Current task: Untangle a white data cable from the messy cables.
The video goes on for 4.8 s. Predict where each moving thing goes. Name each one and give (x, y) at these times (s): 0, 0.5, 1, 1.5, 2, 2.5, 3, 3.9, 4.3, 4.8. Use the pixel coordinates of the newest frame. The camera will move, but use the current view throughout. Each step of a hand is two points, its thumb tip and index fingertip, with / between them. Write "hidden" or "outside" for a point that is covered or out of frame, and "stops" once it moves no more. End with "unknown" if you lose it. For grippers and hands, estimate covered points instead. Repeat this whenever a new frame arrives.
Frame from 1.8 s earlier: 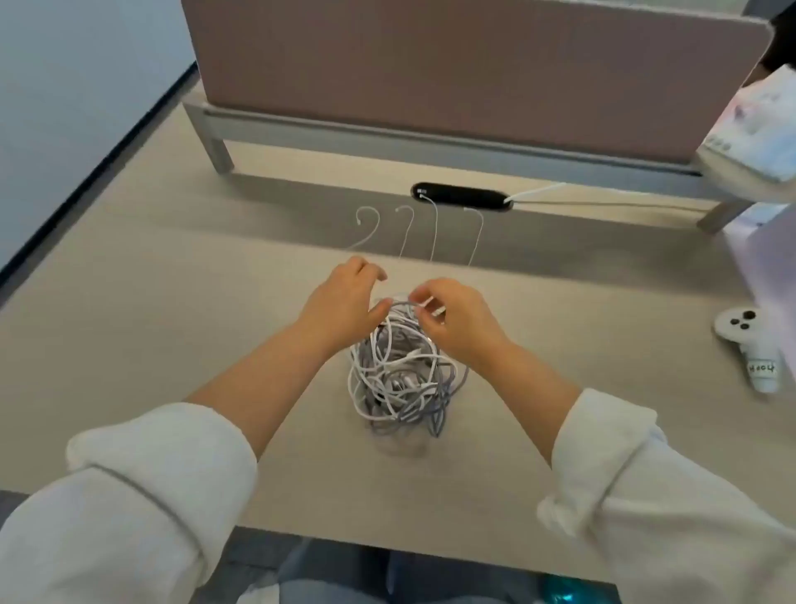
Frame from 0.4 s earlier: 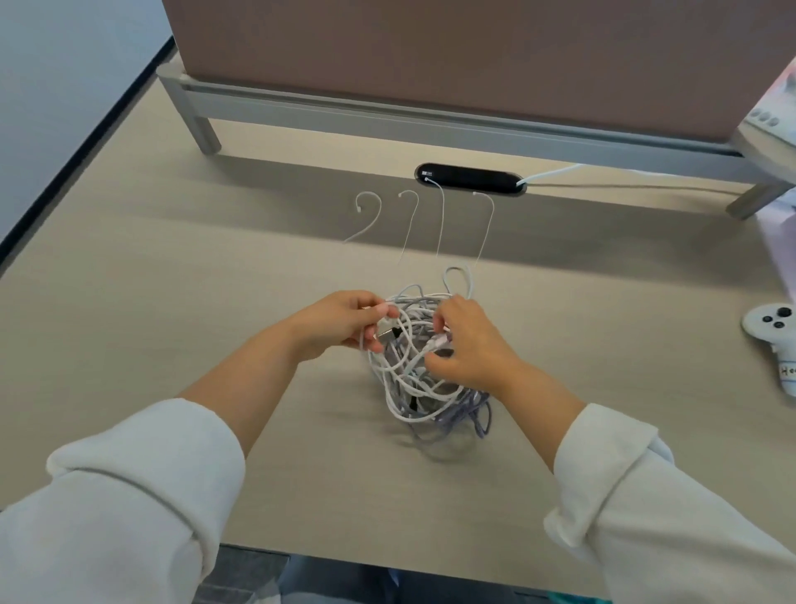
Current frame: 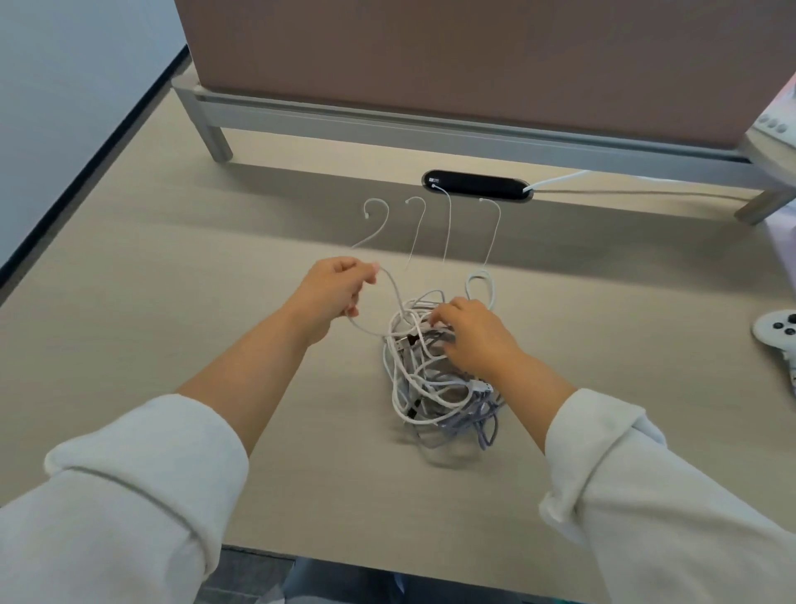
tangled bundle of cables: (435, 371) (437, 367) (436, 345) (435, 351) (423, 325) (415, 328) (415, 345) (419, 331) (418, 343) (450, 355)
white data cable: hidden hidden hidden hidden hidden (379, 269) (333, 324) (326, 365) (338, 336) (321, 331)
left hand: (375, 267)/(375, 283) (415, 377)/(400, 360) (414, 345)/(402, 347) (416, 367)/(414, 363) (397, 315)/(406, 328) (389, 295)/(399, 285) (299, 299)/(316, 291) (382, 337)/(371, 338) (364, 333)/(352, 332) (335, 321)/(342, 309)
right hand: (445, 340)/(429, 320) (434, 376)/(431, 351) (443, 332)/(444, 347) (430, 342)/(428, 341) (398, 374)/(403, 354) (386, 337)/(403, 353) (404, 358)/(417, 367) (392, 356)/(405, 361) (405, 335)/(413, 331) (423, 334)/(421, 332)

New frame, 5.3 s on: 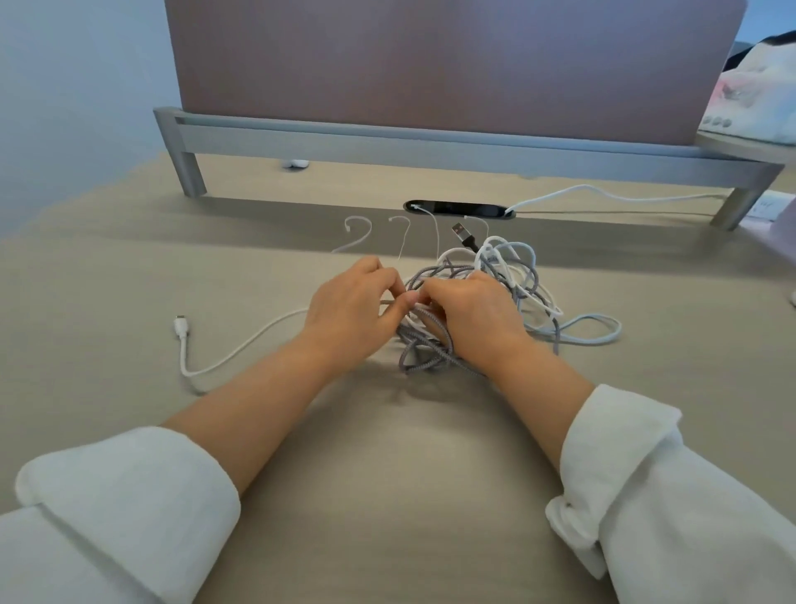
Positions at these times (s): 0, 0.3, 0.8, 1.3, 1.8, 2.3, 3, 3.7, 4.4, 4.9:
tangled bundle of cables: (479, 299) (480, 304) (477, 305) (470, 309) (454, 295) (437, 312) (440, 336) (434, 320) (423, 313) (430, 318)
white data cable: (271, 325) (233, 297) (233, 304) (232, 303) (232, 279) (201, 294) (198, 299) (201, 293) (197, 285) (192, 277)
left hand: (413, 284)/(398, 289) (339, 253)/(321, 266) (423, 296)/(416, 301) (407, 287)/(402, 304) (333, 234)/(336, 255) (388, 295)/(397, 297) (415, 322)/(430, 328) (415, 304)/(408, 314) (386, 283)/(379, 298) (355, 262)/(353, 268)
right hand: (414, 303)/(431, 311) (441, 292)/(447, 299) (424, 299)/(437, 317) (410, 309)/(432, 317) (451, 280)/(463, 289) (432, 294)/(433, 281) (451, 288)/(454, 282) (475, 278)/(488, 257) (450, 291)/(448, 296) (451, 272)/(465, 281)

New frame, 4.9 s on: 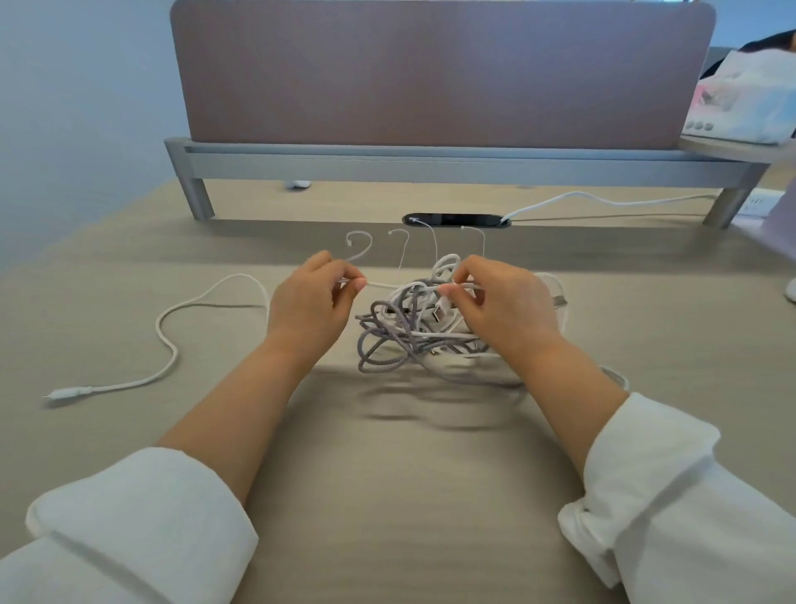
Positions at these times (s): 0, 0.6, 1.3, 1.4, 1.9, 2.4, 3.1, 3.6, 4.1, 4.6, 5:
tangled bundle of cables: (429, 324) (456, 335) (468, 334) (468, 334) (477, 335) (454, 342) (442, 353) (429, 341) (428, 348) (428, 337) (446, 363)
white data cable: (205, 294) (198, 263) (176, 260) (176, 261) (180, 283) (178, 286) (174, 282) (176, 282) (177, 282) (170, 283) (176, 285)
left hand: (356, 274)/(354, 279) (397, 308)/(395, 301) (411, 312)/(410, 318) (413, 315)/(406, 328) (329, 279)/(333, 309) (426, 304)/(419, 304) (420, 323)/(419, 318) (377, 269)/(377, 275) (374, 315)/(384, 318) (344, 253)/(337, 271) (363, 322)/(378, 319)
right hand: (447, 280)/(461, 287) (399, 304)/(410, 315) (423, 315)/(437, 323) (416, 316)/(435, 324) (442, 309)/(445, 317) (464, 285)/(452, 286) (453, 331)/(456, 323) (437, 302)/(458, 303) (449, 269)/(451, 278) (461, 286)/(466, 302) (455, 291)/(439, 290)

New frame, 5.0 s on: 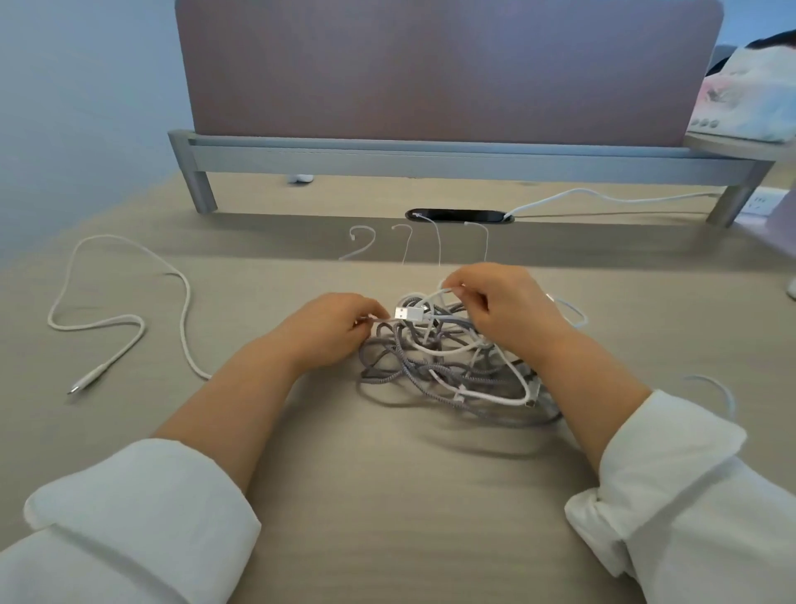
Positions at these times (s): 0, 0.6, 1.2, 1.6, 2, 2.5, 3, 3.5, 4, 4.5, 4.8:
tangled bundle of cables: (450, 356) (445, 366) (443, 356) (429, 350) (466, 366) (464, 342) (499, 351) (513, 344) (505, 339) (484, 311) (491, 330)
white data cable: (182, 275) (183, 279) (183, 280) (188, 284) (197, 291) (202, 300) (216, 309) (190, 315) (186, 328) (174, 330) (170, 331)
left hand: (367, 315)/(382, 313) (420, 298)/(414, 332) (402, 293)/(409, 302) (390, 293)/(378, 311) (382, 297)/(392, 325) (308, 268)/(318, 269) (334, 240)/(361, 262) (320, 300)/(310, 288) (412, 287)/(406, 297) (326, 229)/(325, 256) (377, 307)/(374, 310)
right hand: (460, 284)/(443, 283) (445, 277)/(446, 281) (463, 320)/(454, 320) (473, 260)/(469, 266) (467, 267)/(456, 269) (461, 268)/(483, 305) (419, 303)/(426, 320) (456, 304)/(433, 304) (416, 315)/(439, 328) (451, 293)/(454, 283) (448, 295)/(454, 312)

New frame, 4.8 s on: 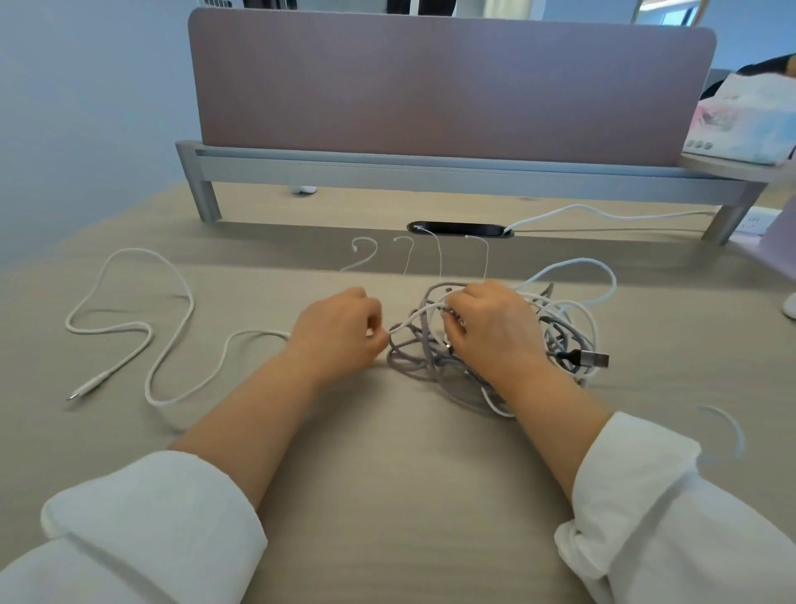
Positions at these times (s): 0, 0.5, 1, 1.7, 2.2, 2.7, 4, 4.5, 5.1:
tangled bundle of cables: (491, 344) (468, 356) (462, 369) (430, 371) (427, 382) (423, 383) (425, 377) (405, 354) (416, 345)
white data cable: (174, 339) (172, 337) (174, 336) (178, 323) (182, 321) (183, 323) (181, 324) (185, 314) (189, 313)
left hand: (379, 319)/(376, 321) (425, 317)/(408, 327) (423, 323)/(423, 337) (371, 286)/(373, 297) (382, 302)/(390, 317) (405, 315)/(385, 324) (412, 320)/(398, 318) (374, 297)/(361, 293) (366, 257)/(377, 300)
right hand: (449, 308)/(455, 325) (469, 291)/(450, 283) (450, 308)/(464, 314) (458, 282)/(451, 303) (447, 333)/(425, 329) (426, 318)/(430, 327) (437, 304)/(433, 313) (467, 326)/(455, 321) (481, 281)/(484, 300)

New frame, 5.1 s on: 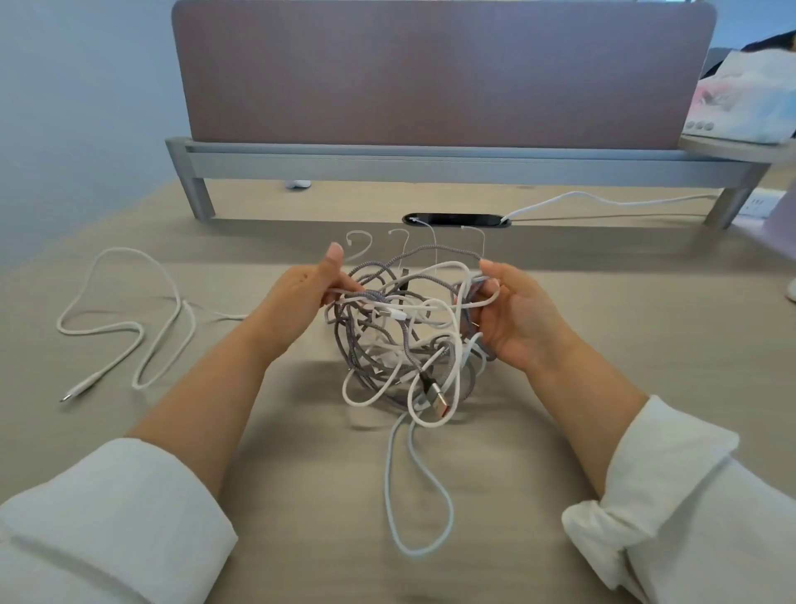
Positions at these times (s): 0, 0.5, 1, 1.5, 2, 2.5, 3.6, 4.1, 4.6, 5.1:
tangled bundle of cables: (408, 339) (409, 341) (396, 332) (400, 325) (403, 330) (405, 344) (416, 372) (432, 346) (449, 357) (435, 360)
white data cable: (175, 311) (178, 309) (177, 312) (177, 310) (177, 307) (175, 313) (171, 321) (172, 326) (178, 325) (180, 328)
left hand: (355, 250)/(368, 294) (371, 298)/(364, 300) (343, 256)/(330, 277) (327, 256)/(318, 271) (331, 273)/(324, 280) (356, 311)/(353, 311) (386, 290)/(385, 298) (319, 236)/(325, 266) (418, 301)/(402, 293) (414, 314)/(403, 316)
right hand: (473, 271)/(476, 291) (471, 298)/(456, 287) (466, 296)/(446, 289) (468, 287)/(463, 286) (477, 293)/(460, 286) (466, 293)/(455, 317) (378, 300)/(372, 292) (423, 313)/(424, 321) (433, 298)/(427, 303) (459, 306)/(444, 298)

